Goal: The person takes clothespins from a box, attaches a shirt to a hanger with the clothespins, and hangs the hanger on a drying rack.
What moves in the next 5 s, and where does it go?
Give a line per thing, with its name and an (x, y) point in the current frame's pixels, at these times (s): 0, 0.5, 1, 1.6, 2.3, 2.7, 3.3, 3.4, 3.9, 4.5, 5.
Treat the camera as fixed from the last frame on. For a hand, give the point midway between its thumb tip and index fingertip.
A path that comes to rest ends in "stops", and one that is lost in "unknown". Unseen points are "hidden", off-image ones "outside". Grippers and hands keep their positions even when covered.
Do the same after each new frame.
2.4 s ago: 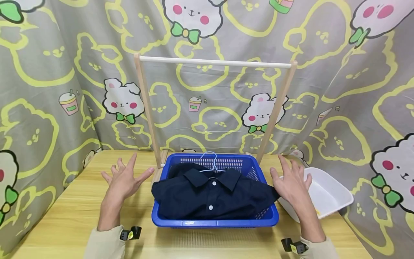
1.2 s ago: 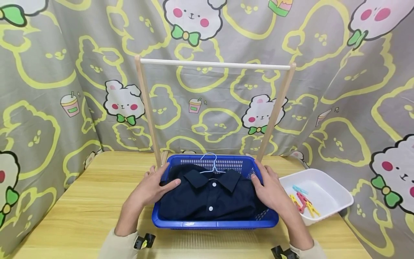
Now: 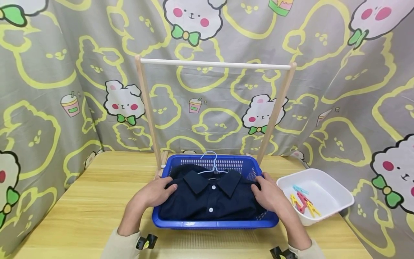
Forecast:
navy collared shirt: (212, 197) (212, 196) (213, 193) (213, 190) (214, 187) (213, 185) (217, 184) (218, 184) stops
light blue wire hanger: (215, 167) (215, 163) (217, 153) (218, 146) (218, 142) (219, 139) (224, 137) (224, 138) (226, 137) stops
left hand: (175, 185) (175, 185) (171, 180) (171, 169) (172, 166) (168, 160) (168, 160) (169, 163) (174, 165) (168, 159) (170, 161)
right hand: (253, 185) (256, 184) (259, 175) (260, 171) (262, 167) (262, 164) (267, 163) (268, 163) (271, 162) stops

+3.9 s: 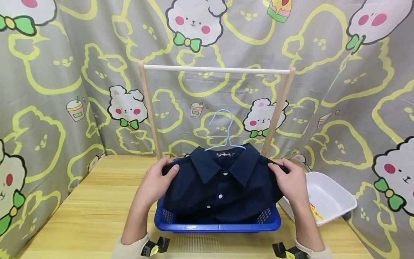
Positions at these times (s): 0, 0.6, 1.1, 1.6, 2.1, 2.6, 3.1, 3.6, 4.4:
left hand: (176, 168) (170, 162) (172, 164) (175, 168) (177, 171) (176, 168) (174, 169) (182, 173) (177, 173)

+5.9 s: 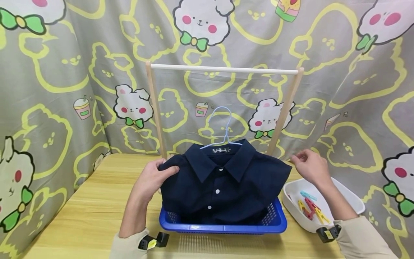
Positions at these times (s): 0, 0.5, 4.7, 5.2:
right hand: (297, 159) (309, 176) unknown

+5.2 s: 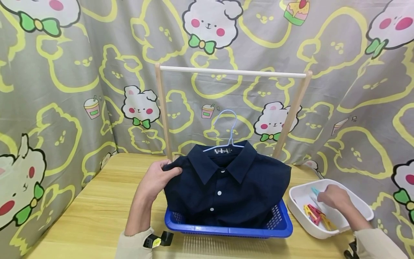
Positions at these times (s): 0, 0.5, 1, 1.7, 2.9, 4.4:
turquoise clothespin: hidden hidden (308, 173) (298, 158) (274, 138) (223, 141)

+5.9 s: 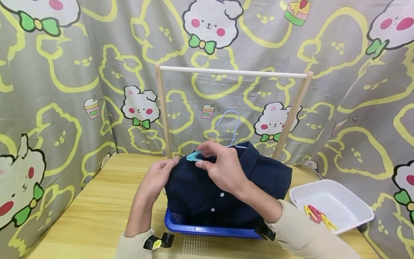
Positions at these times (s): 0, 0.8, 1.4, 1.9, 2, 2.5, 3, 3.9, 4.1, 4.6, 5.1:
turquoise clothespin: (193, 156) (193, 156) (192, 155) (191, 156) (190, 156) (190, 155) (190, 155) (189, 154) (188, 153) stops
right hand: (196, 158) (195, 156) (194, 154) (193, 155) (192, 155) (186, 152) (186, 152) (195, 147) (201, 146) (223, 142) (246, 135)

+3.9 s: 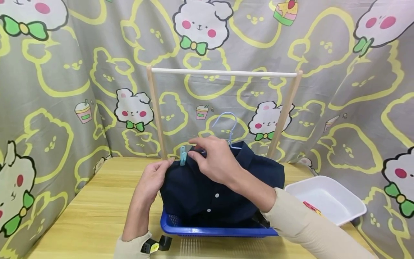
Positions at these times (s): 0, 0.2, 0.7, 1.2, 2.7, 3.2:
right hand: (188, 149) (195, 147) (216, 143) (239, 135) (296, 158) (301, 174)

